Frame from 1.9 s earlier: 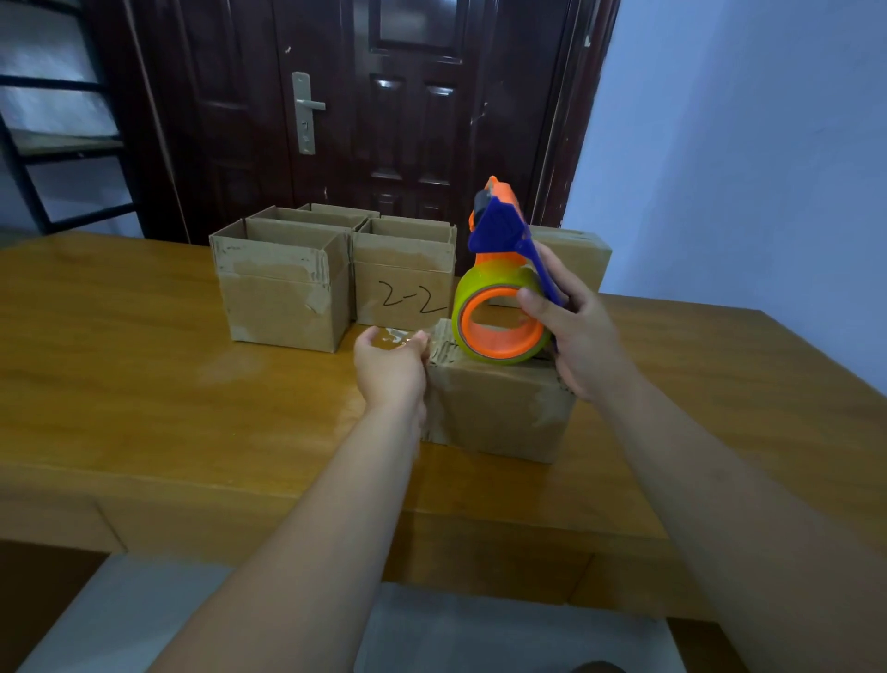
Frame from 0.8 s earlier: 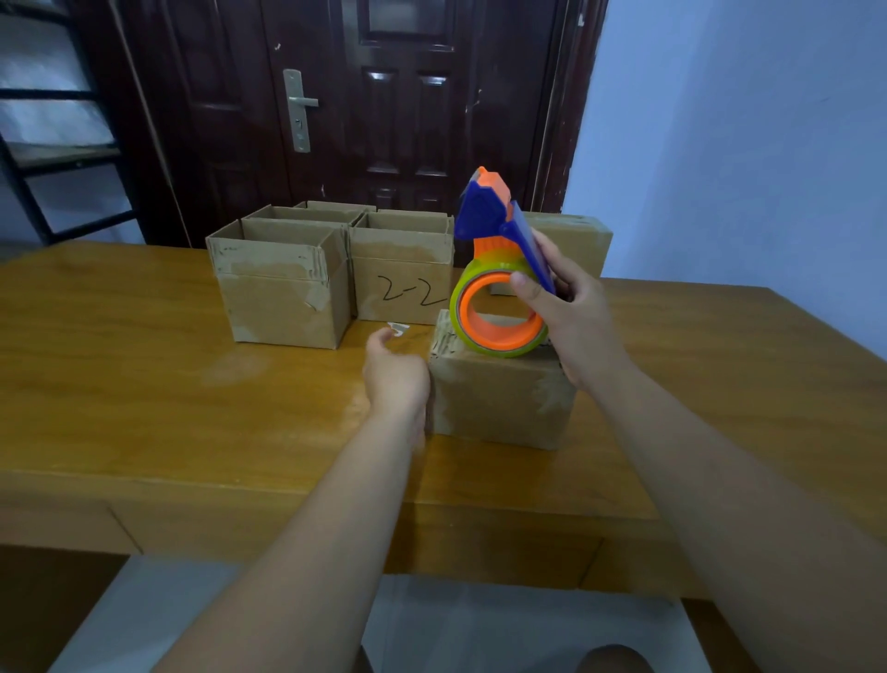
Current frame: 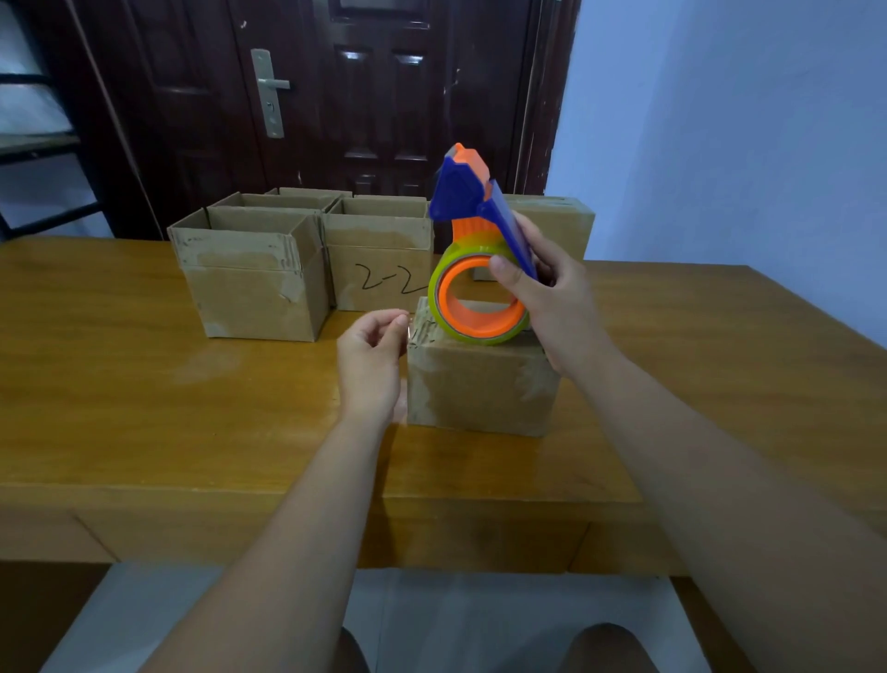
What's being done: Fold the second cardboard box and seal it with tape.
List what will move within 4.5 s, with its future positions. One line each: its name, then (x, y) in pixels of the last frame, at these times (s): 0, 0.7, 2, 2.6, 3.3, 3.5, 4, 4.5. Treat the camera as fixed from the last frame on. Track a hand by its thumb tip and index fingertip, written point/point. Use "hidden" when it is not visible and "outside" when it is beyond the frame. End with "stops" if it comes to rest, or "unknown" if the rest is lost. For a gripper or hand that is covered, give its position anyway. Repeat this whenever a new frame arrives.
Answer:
blue and orange tape dispenser with tape roll: (480, 250) (482, 247) (482, 248) (480, 246) (514, 260) (517, 254) (551, 267) (576, 254)
left hand: (399, 318)/(412, 312) (407, 330)/(403, 321) (397, 331)/(404, 304) (425, 320)/(426, 290) (426, 318)/(428, 292) stops
right hand: (488, 259)/(509, 209) (490, 260)/(510, 212) (488, 260)/(510, 216) (485, 259)/(509, 212) (512, 265)/(503, 212) (518, 257)/(519, 211) (546, 271)/(532, 216) (587, 266)/(597, 206)

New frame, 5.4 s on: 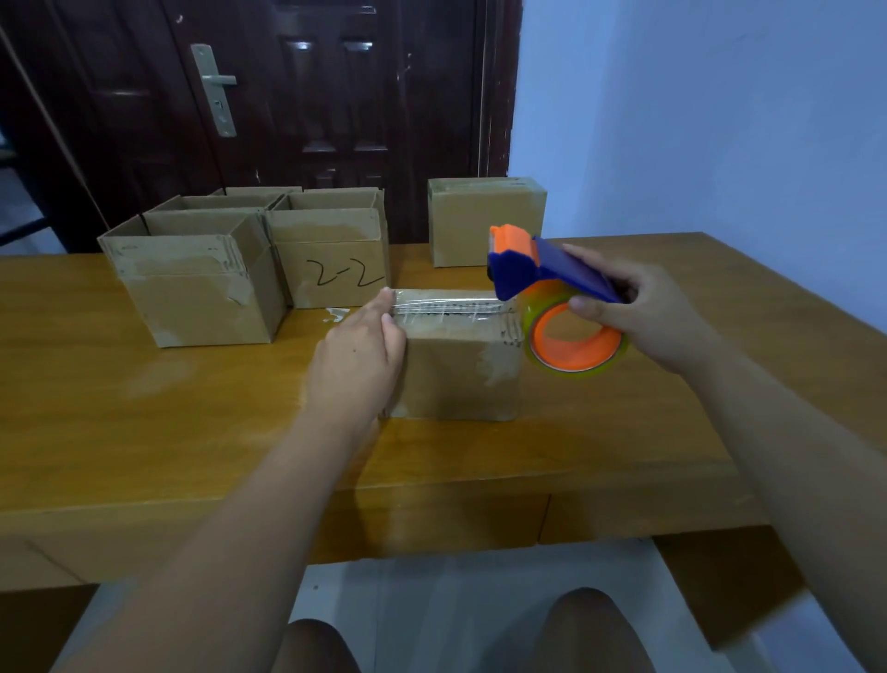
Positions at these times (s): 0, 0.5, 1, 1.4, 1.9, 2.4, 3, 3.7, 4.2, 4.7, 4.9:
blue and orange tape dispenser with tape roll: (557, 291) (556, 312) (514, 311) (531, 319) (584, 349) (565, 357) (571, 333) (561, 364) (587, 398) (584, 368) (577, 361)
small closed cardboard box: (452, 358) (455, 358) (410, 350) (401, 356) (401, 357) (401, 357) (387, 349) (391, 346) (397, 347) (396, 347) (422, 344)
left hand: (380, 313)/(384, 289) (443, 320)/(405, 292) (482, 334)/(441, 284) (472, 341)/(430, 291) (469, 340)/(430, 289) (464, 346)/(451, 291) (489, 373)/(483, 315) (498, 378)/(491, 296) (486, 321)/(479, 283) (484, 340)/(477, 320) (473, 336)/(489, 320)
right hand: (557, 309)/(555, 249) (557, 320)/(557, 272) (504, 311)/(508, 246) (527, 326)/(527, 260) (584, 364)/(572, 292) (552, 361)/(529, 302) (526, 324)/(494, 287) (542, 357)/(549, 359) (568, 380)/(534, 404) (610, 357)/(538, 369) (581, 332)/(527, 352)

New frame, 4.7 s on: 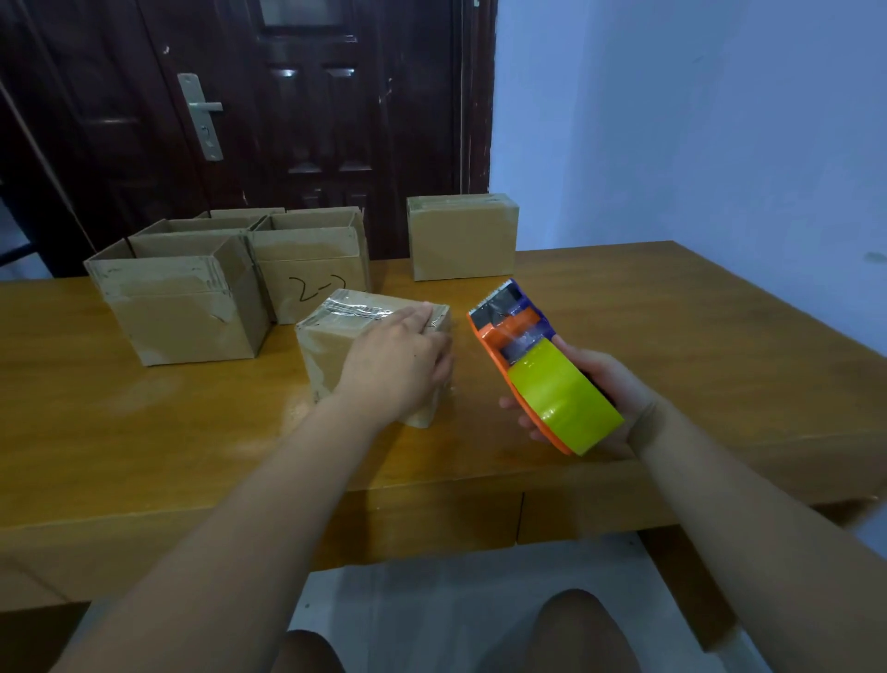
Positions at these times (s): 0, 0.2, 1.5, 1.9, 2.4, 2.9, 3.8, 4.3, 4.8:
blue and orange tape dispenser with tape roll: (542, 369) (540, 363) (501, 287) (491, 287) (463, 289) (453, 291) (507, 320) (507, 313) (510, 324)
small closed cardboard box: (369, 355) (392, 352) (401, 351) stops
left hand: (455, 347)/(449, 329) (443, 344)/(460, 328) (471, 283)/(485, 296) (450, 290)/(466, 284) (409, 304)/(420, 299) (355, 296)/(376, 306) (348, 318)/(369, 335) (340, 304)/(354, 344) (356, 320)/(371, 349)
right hand: (561, 357)/(503, 372) (539, 336)/(496, 357) (504, 304)/(520, 227) (493, 307)/(513, 227) (467, 316)/(470, 227) (449, 325)/(447, 214) (496, 357)/(506, 282) (501, 330)/(495, 262) (501, 336)/(496, 278)

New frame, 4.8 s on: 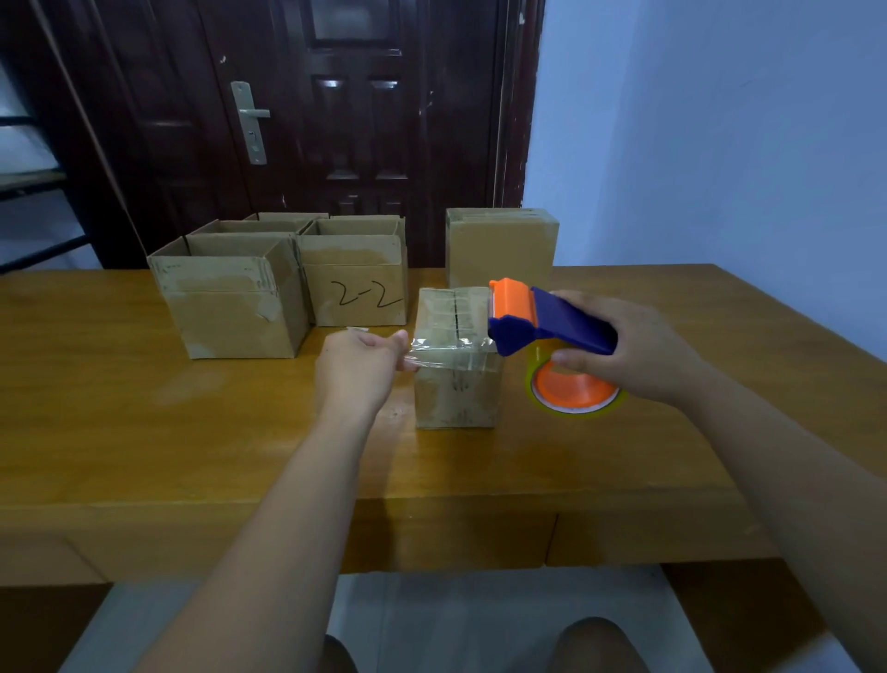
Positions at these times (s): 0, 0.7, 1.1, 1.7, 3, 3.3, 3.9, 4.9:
blue and orange tape dispenser with tape roll: (557, 341) (539, 364) (534, 366) (537, 357) (589, 373) (589, 376) (575, 386) (589, 417)
small closed cardboard box: (457, 361) (457, 361) (453, 360) (444, 355) (451, 356) (448, 356) (449, 356) (444, 345)
left hand: (402, 328)/(415, 358) (402, 339)/(413, 361) (411, 387)/(398, 331) (457, 360)/(456, 304) (452, 362)/(451, 320) (453, 352)/(450, 321) (467, 374)/(455, 307) (511, 411)/(500, 348)
right hand: (549, 354)/(543, 294) (540, 366)/(538, 315) (533, 364)/(533, 322) (534, 348)/(531, 304) (584, 390)/(567, 313) (578, 385)/(555, 315) (554, 385)/(526, 322) (567, 400)/(567, 405)

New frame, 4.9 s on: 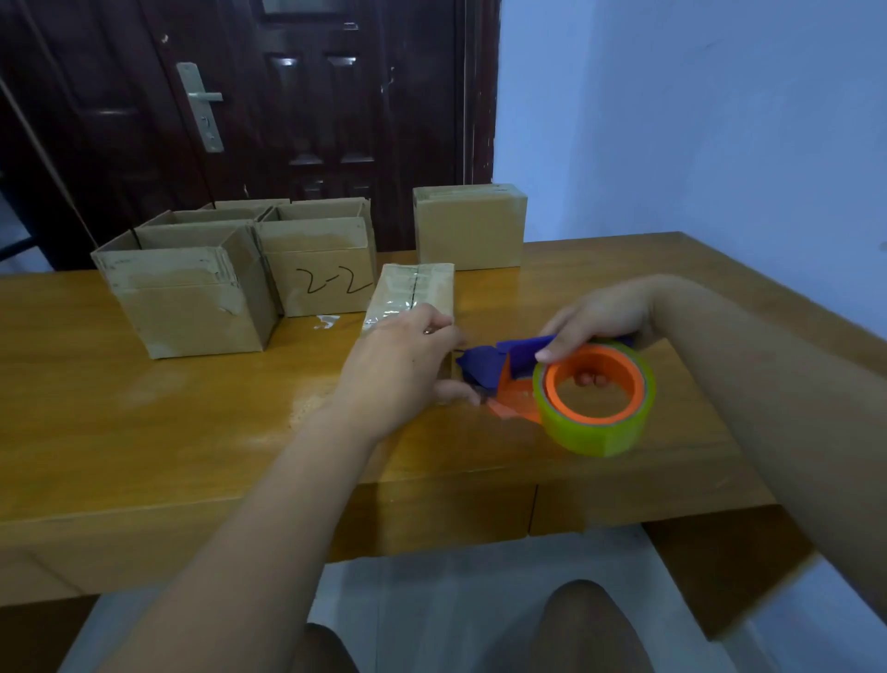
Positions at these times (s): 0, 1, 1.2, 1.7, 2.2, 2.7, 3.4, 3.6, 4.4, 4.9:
blue and orange tape dispenser with tape roll: (557, 386) (577, 374) (575, 365) (565, 360) stops
left hand: (484, 387)/(471, 325) (484, 337)/(482, 304) (481, 352)/(481, 300) (445, 315)/(467, 291) (434, 355)/(410, 246) (351, 338)/(369, 305) (373, 342)/(374, 327) (375, 340)/(375, 324) (365, 336)/(372, 328) (375, 320)/(370, 329)
right hand: (538, 372)/(539, 377) (578, 354)/(565, 379) (568, 343)/(570, 362) (554, 311)/(557, 300) (470, 329)/(441, 303) (460, 324)/(442, 310) (448, 338)/(436, 322) (439, 337)/(437, 328) (431, 333)/(437, 322) (431, 304)/(422, 295)

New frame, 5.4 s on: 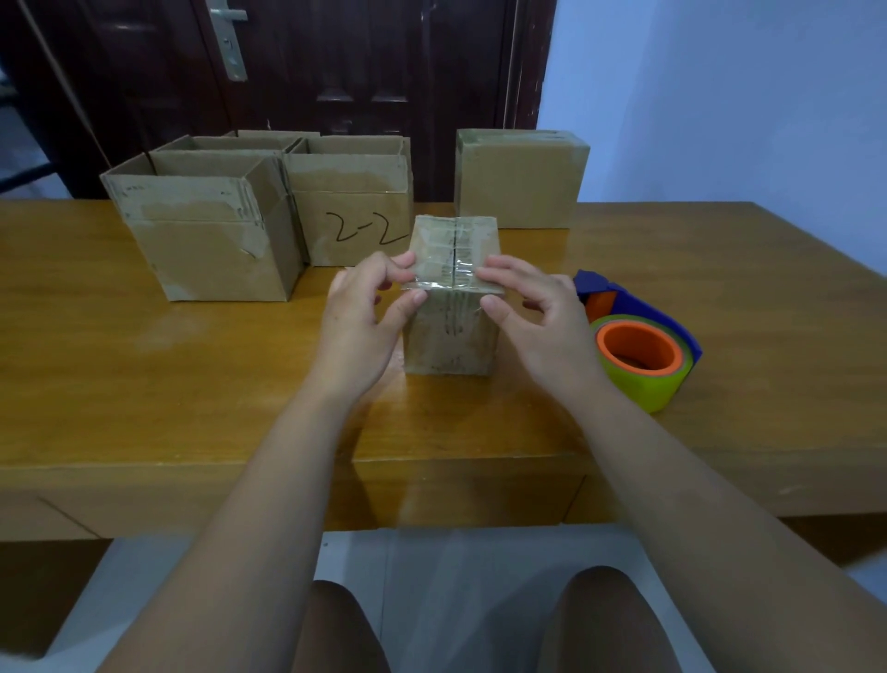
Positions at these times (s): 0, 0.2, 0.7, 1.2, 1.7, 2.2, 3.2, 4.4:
blue and orange tape dispenser with tape roll: (636, 341) (636, 341) (636, 341) (636, 341) (636, 341) (636, 341) (642, 319) (703, 288)
small closed cardboard box: (452, 296) (453, 294) (454, 295) (454, 296) (436, 311) (430, 325) (502, 297) (506, 295)
left hand: (422, 289)/(415, 282) (457, 300)/(428, 267) (428, 288)/(452, 267) (429, 296)/(433, 268) (392, 257)/(404, 224) (402, 268)/(419, 255) (518, 302)/(507, 262) (561, 222)/(579, 249)
right hand: (483, 292)/(479, 261) (478, 292)/(473, 264) (471, 287)/(473, 278) (493, 285)/(484, 261) (452, 327)/(465, 288) (467, 305)/(462, 261) (651, 334)/(648, 330) (630, 330)/(692, 239)

